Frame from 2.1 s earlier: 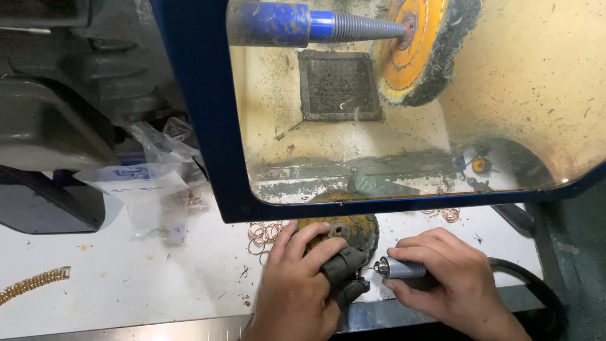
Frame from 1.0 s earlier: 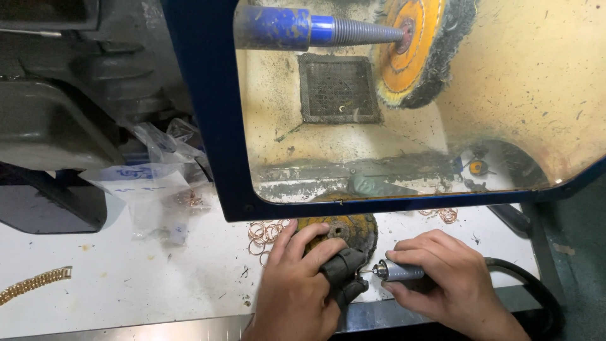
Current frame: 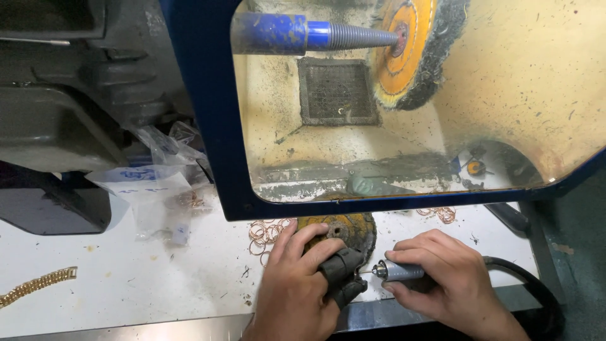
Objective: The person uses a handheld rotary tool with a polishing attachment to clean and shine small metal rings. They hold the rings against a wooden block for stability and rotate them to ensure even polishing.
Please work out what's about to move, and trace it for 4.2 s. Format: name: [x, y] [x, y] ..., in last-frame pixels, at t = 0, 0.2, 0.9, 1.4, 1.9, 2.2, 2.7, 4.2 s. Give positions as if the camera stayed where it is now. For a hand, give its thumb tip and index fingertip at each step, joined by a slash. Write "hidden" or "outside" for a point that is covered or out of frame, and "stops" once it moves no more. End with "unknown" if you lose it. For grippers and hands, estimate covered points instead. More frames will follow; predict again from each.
left hand: [335, 289]/[349, 269] [337, 289]/[350, 264] [335, 288]/[353, 262] [345, 284]/[354, 262] [354, 284]/[348, 266] [348, 286]/[348, 267] stops

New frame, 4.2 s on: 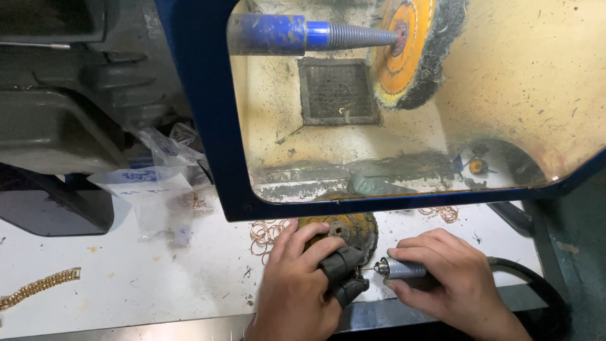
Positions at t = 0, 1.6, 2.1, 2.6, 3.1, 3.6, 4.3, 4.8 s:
small bunch of copper rings: hidden hidden hidden hidden hidden [426, 200] [389, 239] [352, 244]
left hand: [350, 283]/[356, 260] [245, 264]/[231, 233] [257, 261]/[246, 226] [258, 266]/[246, 221] [261, 273]/[245, 226] [267, 264]/[247, 227] [271, 265]/[255, 234] [272, 265]/[258, 237]

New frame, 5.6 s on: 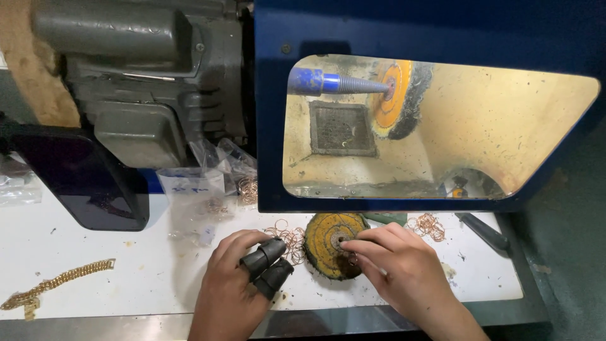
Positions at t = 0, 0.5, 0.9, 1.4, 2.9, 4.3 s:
small bunch of copper rings: [353, 258] [354, 257] [355, 270] [349, 276] [355, 267] [356, 270]
left hand: [285, 265]/[273, 242] [347, 292]/[334, 256] [338, 287]/[344, 249] [343, 292]/[336, 257] [352, 282]/[341, 251] [347, 283]/[339, 253]
right hand: [359, 255]/[344, 246] [356, 254]/[357, 244] [359, 260]/[364, 241] [427, 225]/[431, 223] [369, 264]/[360, 259] [371, 262]/[376, 249]

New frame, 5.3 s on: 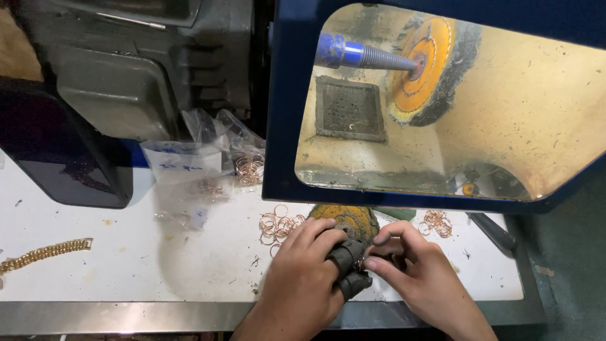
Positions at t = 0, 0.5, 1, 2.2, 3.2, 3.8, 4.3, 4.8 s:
handheld rotary polishing tool: hidden hidden hidden hidden hidden hidden [417, 276] [441, 244]
left hand: [344, 275]/[344, 253] [339, 283]/[343, 256] [340, 283]/[343, 253] [360, 279]/[346, 247] [354, 283]/[349, 259] [356, 282]/[348, 245] [358, 286]/[340, 241] [339, 282]/[342, 254]
right hand: [369, 263]/[378, 248] [367, 269]/[371, 255] [369, 265]/[379, 247] [359, 269]/[374, 241] [409, 255]/[422, 245] unknown

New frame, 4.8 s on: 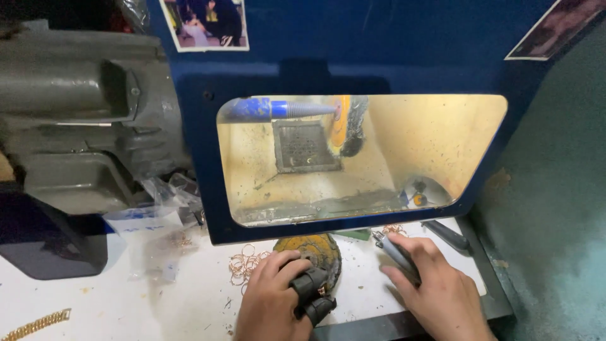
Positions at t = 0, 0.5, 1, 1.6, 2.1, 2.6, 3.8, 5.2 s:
handheld rotary polishing tool: [398, 256] [384, 282] [380, 287] [366, 285] stops
left hand: [310, 310]/[311, 282] [311, 311]/[313, 273] [304, 316]/[310, 276] [309, 311]/[312, 290] [303, 314]/[314, 287] [302, 316]/[317, 289] [316, 306]/[321, 284] [305, 315]/[313, 297]
right hand: [391, 269]/[394, 239] [367, 287]/[378, 266] [358, 295]/[368, 272] [348, 298]/[352, 274] stops

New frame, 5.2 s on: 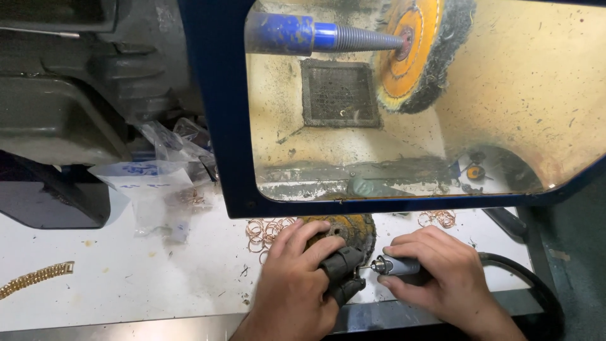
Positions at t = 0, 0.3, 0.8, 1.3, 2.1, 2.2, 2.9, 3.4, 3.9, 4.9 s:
handheld rotary polishing tool: [401, 266] [402, 269] [402, 269] [403, 267] [403, 269] [404, 269] [404, 268] [404, 271] [403, 268] [451, 247]
left hand: [329, 293]/[339, 273] [333, 290]/[343, 267] [326, 294]/[339, 274] [326, 299]/[334, 277] [341, 288]/[338, 275] [335, 290]/[336, 276] [330, 293]/[336, 274] [333, 291]/[336, 275] [333, 291]/[341, 268] [340, 295]/[338, 283]
right hand: [379, 279]/[386, 253] [380, 282]/[387, 255] [378, 281]/[387, 256] [379, 279]/[388, 254] [378, 279]/[388, 255] [379, 281]/[388, 255] [380, 280]/[389, 255] [380, 282]/[389, 256] [380, 282]/[389, 255] [427, 240]/[449, 228]

